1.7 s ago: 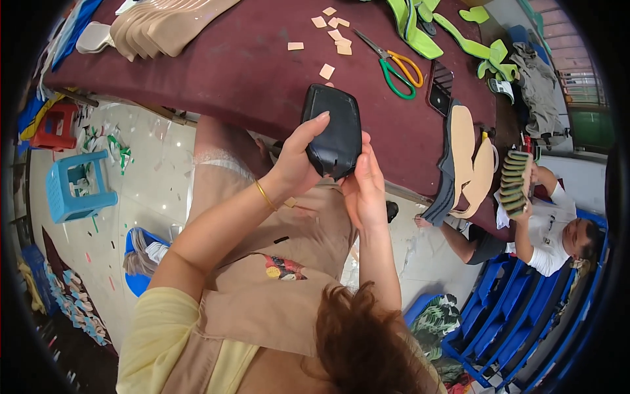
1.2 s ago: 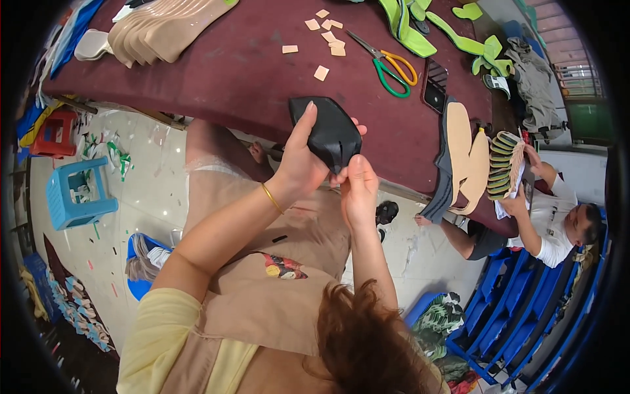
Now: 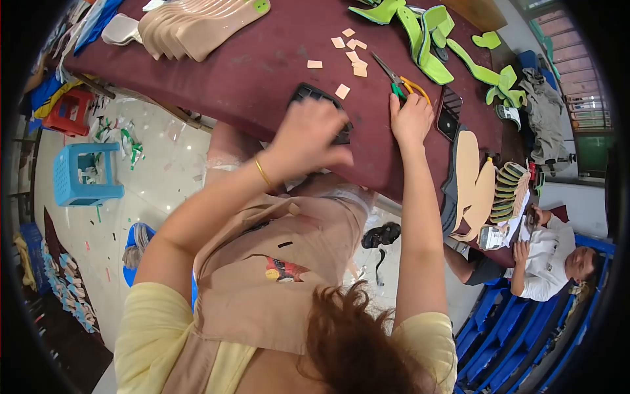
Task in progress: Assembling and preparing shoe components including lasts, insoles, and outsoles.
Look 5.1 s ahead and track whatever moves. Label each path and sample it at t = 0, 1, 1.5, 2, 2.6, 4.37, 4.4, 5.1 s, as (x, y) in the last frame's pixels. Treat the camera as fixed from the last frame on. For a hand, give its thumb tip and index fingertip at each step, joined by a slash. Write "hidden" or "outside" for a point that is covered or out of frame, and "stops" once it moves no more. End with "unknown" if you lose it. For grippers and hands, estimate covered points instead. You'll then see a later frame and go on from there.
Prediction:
black rubber outsole piece: (320, 103) (337, 114) (334, 117) (333, 119) (345, 112) (494, 235) (499, 233) (407, 210)
green and orange handled scissors: (400, 84) (394, 71) (395, 77) (365, 61) (419, 83) stops
left hand: (343, 141)/(341, 112) (318, 137)/(319, 135) (317, 132)/(320, 130) (316, 130)/(319, 126) (336, 97)/(340, 94) (382, 138)/(383, 150) (389, 145)/(389, 161) (424, 179)/(423, 180)
right hand: (393, 99)/(412, 99) (391, 84)/(387, 91) (391, 89)/(383, 93) (353, 72)/(346, 81) (386, 78)/(387, 77) (498, 237)/(493, 235) (495, 242)/(492, 240) (442, 188)/(431, 189)

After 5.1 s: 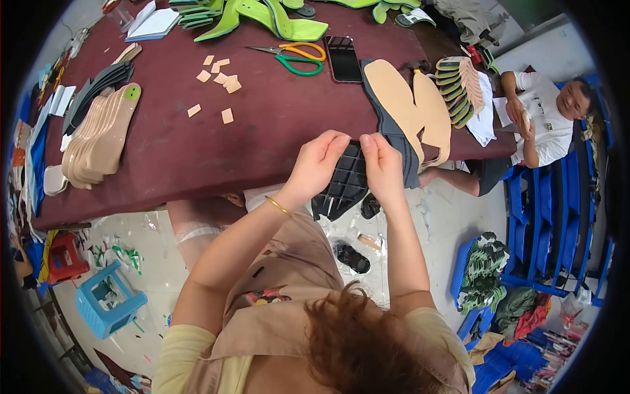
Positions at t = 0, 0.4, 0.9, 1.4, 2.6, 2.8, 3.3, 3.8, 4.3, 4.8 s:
black rubber outsole piece: (344, 180) (337, 136) (456, 142) (474, 135) (479, 133) stops
left hand: (345, 140)/(348, 139) (318, 100)/(329, 105) (331, 137)/(326, 113) (321, 136)/(325, 135) unknown
right hand: (367, 136)/(362, 143) (346, 175)/(332, 175) (456, 161)/(445, 162) (484, 145)/(470, 137) (307, 151)/(306, 145) (307, 142)/(307, 138) (307, 146)/(306, 142) (303, 145)/(303, 141) (304, 143)/(304, 139) (298, 154)/(297, 148)

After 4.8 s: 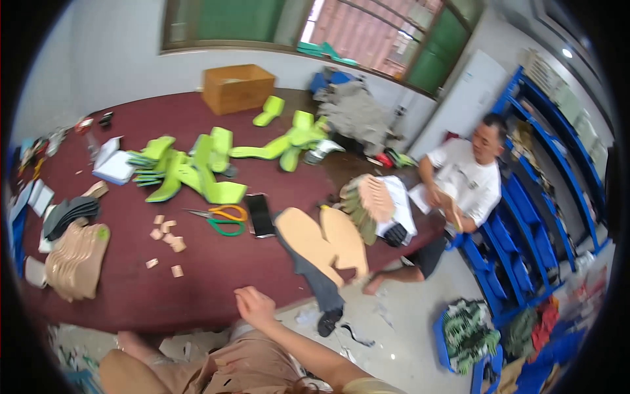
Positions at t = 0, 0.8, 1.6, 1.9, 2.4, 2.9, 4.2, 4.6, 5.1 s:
stack of glossy beige insoles: (77, 262) (77, 262) (77, 262) (86, 255) (113, 259) (151, 290) (164, 306) (192, 316) (195, 334)
left hand: (254, 370)/(270, 379) (195, 294)/(180, 273) (85, 270)/(66, 265) (46, 260)/(52, 262) (66, 250)/(80, 251) (120, 265)/(118, 256) (131, 294)/(123, 272) (160, 336)/(135, 275) (163, 334)/(140, 291)
right hand: (239, 296)/(238, 291) (250, 295)/(248, 292) (255, 289)/(252, 285) (245, 287)/(243, 282) (117, 228)/(134, 219) (153, 275)/(161, 250) (168, 302)/(180, 267) (208, 347)/(203, 322) (227, 301)/(198, 301)

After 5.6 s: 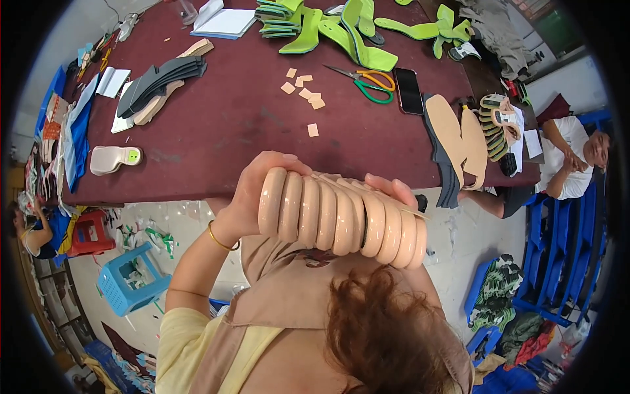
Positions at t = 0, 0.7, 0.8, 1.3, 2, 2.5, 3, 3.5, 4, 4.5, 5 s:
stack of glossy beige insoles: (341, 217) (350, 212) (352, 211) (354, 216) (349, 222) (345, 226) (345, 219) (346, 167) (322, 175) (314, 175) (291, 158)
left hand: (302, 206)/(297, 159) (310, 209)/(306, 214) (314, 218)/(310, 227) (300, 290)/(297, 295) (287, 318)/(274, 329) (279, 298)/(271, 300) (292, 223)/(278, 223) (319, 193)/(287, 109) (304, 158)/(292, 121) (299, 146)/(302, 126) (284, 137)/(259, 101)
right hand: (404, 183)/(371, 180) (419, 249)/(454, 201) (433, 256)/(456, 195) (417, 294)/(459, 269) (425, 292)/(461, 298) (390, 182)/(428, 203) (436, 257)/(411, 176) (368, 199)/(391, 146) (352, 171)/(369, 121) (336, 161)/(349, 130) (319, 138)/(338, 140)

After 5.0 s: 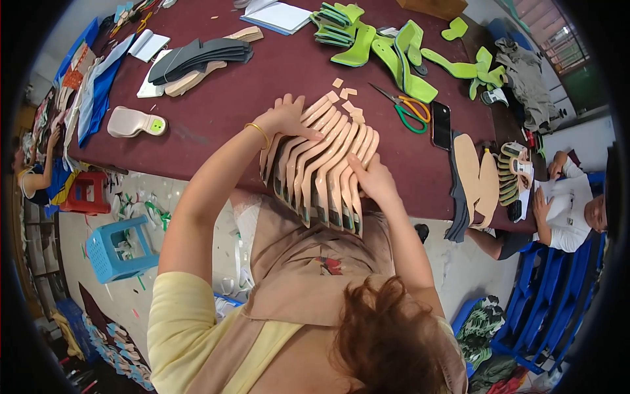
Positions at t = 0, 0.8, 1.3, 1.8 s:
stack of glossy beige insoles: (320, 165) (318, 168) (336, 196) (336, 196)
single beige insole with dark underside: hidden hidden (381, 139) (449, 196)
single beige insole with green heel patch: hidden (301, 135) (283, 124) (277, 115)
left hand: (318, 143)/(297, 102) (305, 141)/(301, 134) (346, 159)/(352, 151) (429, 218)/(434, 200)
right hand: (353, 152)/(367, 157) (354, 141)/(372, 125) (414, 134)/(408, 108) (470, 209)/(464, 157)

